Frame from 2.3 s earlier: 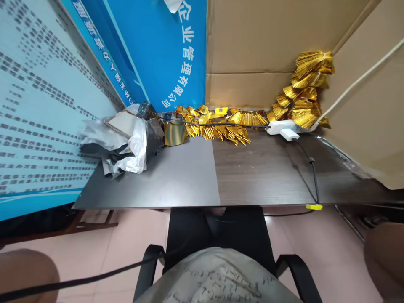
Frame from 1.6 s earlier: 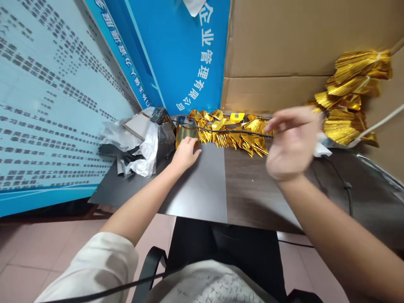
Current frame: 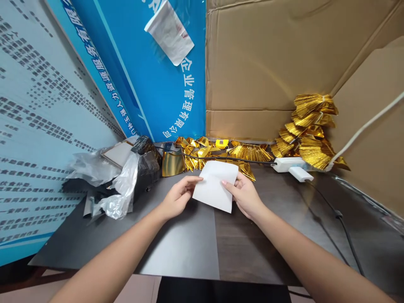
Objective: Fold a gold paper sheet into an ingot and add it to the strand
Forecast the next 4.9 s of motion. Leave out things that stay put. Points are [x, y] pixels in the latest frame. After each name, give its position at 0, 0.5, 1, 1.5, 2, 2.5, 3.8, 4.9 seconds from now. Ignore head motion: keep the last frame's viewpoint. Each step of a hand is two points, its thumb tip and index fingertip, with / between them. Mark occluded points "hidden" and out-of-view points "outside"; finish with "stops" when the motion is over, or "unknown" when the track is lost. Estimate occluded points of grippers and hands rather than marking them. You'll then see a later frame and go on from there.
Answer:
gold foil paper sheet with white back: [216, 185] [214, 188] [215, 178] [215, 182] [210, 209] [213, 209] [214, 212] [215, 214]
left hand: [196, 192]/[202, 183] [202, 195]/[204, 188] [206, 194]/[204, 192] [205, 196]/[201, 189] [208, 196]/[203, 185] [207, 193]/[201, 177] [208, 193]/[203, 194] [206, 191]/[204, 195]
right hand: [221, 180]/[223, 172] [229, 182]/[218, 176] [218, 185]/[221, 188] [216, 186]/[222, 188] [209, 203]/[209, 182] [209, 197]/[209, 185] [209, 194]/[215, 196] [209, 190]/[216, 197]

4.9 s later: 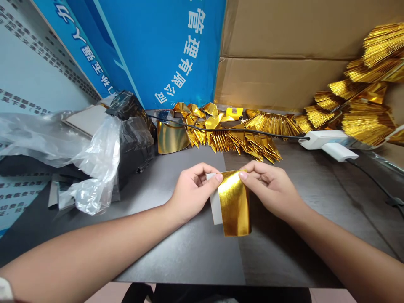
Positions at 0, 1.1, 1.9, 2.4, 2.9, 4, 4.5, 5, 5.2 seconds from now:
gold foil paper sheet with white back: [231, 202] [225, 188] [216, 175] [216, 187] [217, 193] [219, 191] [216, 187] [218, 193] [219, 192]
left hand: [227, 175]/[220, 179] [220, 167]/[211, 170] [208, 155]/[201, 160] [200, 173]/[199, 174] [205, 181]/[226, 176] [204, 181]/[225, 175] [201, 170]/[211, 159] [215, 185]/[221, 180] [215, 181]/[218, 180]
right hand: [234, 174]/[238, 181] [228, 182]/[244, 191] [223, 187]/[233, 191] [231, 189]/[226, 188] [234, 194]/[231, 194] [232, 190]/[227, 178] [233, 193]/[227, 177] [228, 200]/[233, 201] [227, 199]/[227, 194]

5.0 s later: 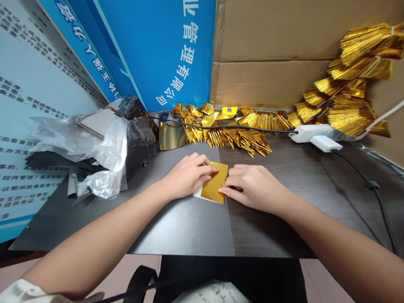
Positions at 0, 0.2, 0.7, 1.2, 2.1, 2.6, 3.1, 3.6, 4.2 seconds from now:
gold foil paper sheet with white back: [213, 183] [214, 181] [215, 173] [216, 170] [216, 171] [214, 173] [213, 176] stops
left hand: [210, 175]/[216, 172] [209, 171]/[213, 171] [209, 177]/[211, 162] [205, 177]/[200, 173] [200, 179]/[207, 177] [199, 182]/[207, 180] [199, 186]/[209, 185] [199, 192]/[211, 189] [199, 194]/[211, 191]
right hand: [221, 188]/[227, 190] [220, 187]/[221, 183] [217, 181]/[227, 174] [226, 175]/[231, 169] [234, 175]/[225, 173] [235, 177]/[224, 174] [230, 183]/[217, 180] [225, 185]/[213, 185] [224, 195]/[208, 193]

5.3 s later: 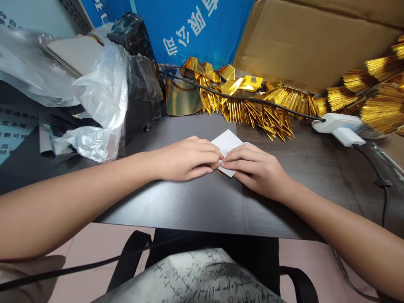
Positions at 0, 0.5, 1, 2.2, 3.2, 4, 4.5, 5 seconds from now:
left hand: [214, 170]/[212, 171] [213, 171]/[219, 169] [213, 171]/[218, 170] [214, 172]/[219, 170] [214, 173]/[220, 172] [212, 179]/[216, 166] [220, 162]/[226, 162] [224, 169]/[230, 165]
right hand: [229, 168]/[222, 168] [229, 172]/[222, 169] [230, 175]/[221, 171] [234, 168]/[225, 164] [244, 155]/[244, 141] [235, 168]/[226, 165] [233, 169]/[223, 162] [236, 171]/[226, 169]

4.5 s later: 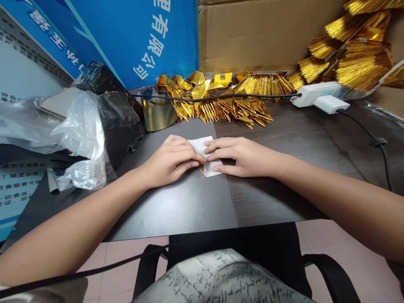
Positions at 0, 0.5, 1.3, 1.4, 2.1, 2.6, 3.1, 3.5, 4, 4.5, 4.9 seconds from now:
left hand: [199, 164]/[205, 162] [205, 170]/[210, 164] [202, 180]/[212, 171] [203, 179]/[213, 171] [200, 180]/[214, 173] [200, 178]/[214, 173] [200, 179]/[214, 175] [199, 179]/[213, 175] [198, 182]/[206, 178] [198, 191]/[203, 186] [195, 172]/[201, 170]
right hand: [214, 168]/[205, 162] [216, 169]/[209, 169] [219, 169]/[213, 166] stops

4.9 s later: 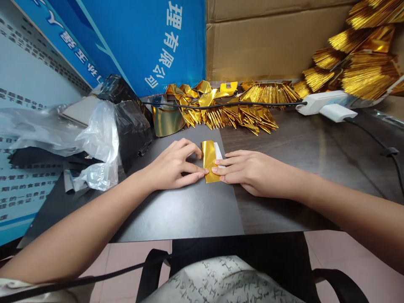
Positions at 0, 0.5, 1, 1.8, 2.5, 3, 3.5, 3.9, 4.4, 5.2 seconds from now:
gold foil paper sheet with white back: [212, 162] [212, 161] [212, 161] [213, 164] [212, 165] [212, 173] [217, 176] [214, 181] [220, 177] [216, 145]
left hand: [202, 177]/[207, 175] [199, 164]/[205, 161] [198, 153]/[201, 148] [207, 165]/[211, 159] [216, 183]/[219, 150] [202, 175]/[210, 166] [204, 174]/[210, 168] [209, 171]/[204, 167] [206, 168]/[201, 168] [211, 150]/[204, 156]
right hand: [232, 176]/[219, 183] [232, 175]/[221, 184] [232, 175]/[222, 184] [226, 175]/[213, 177] [216, 175]/[213, 173] [225, 183]/[218, 183] [222, 185]/[216, 185] [215, 178]/[217, 176] [220, 173]/[223, 164] [227, 143]/[234, 143]

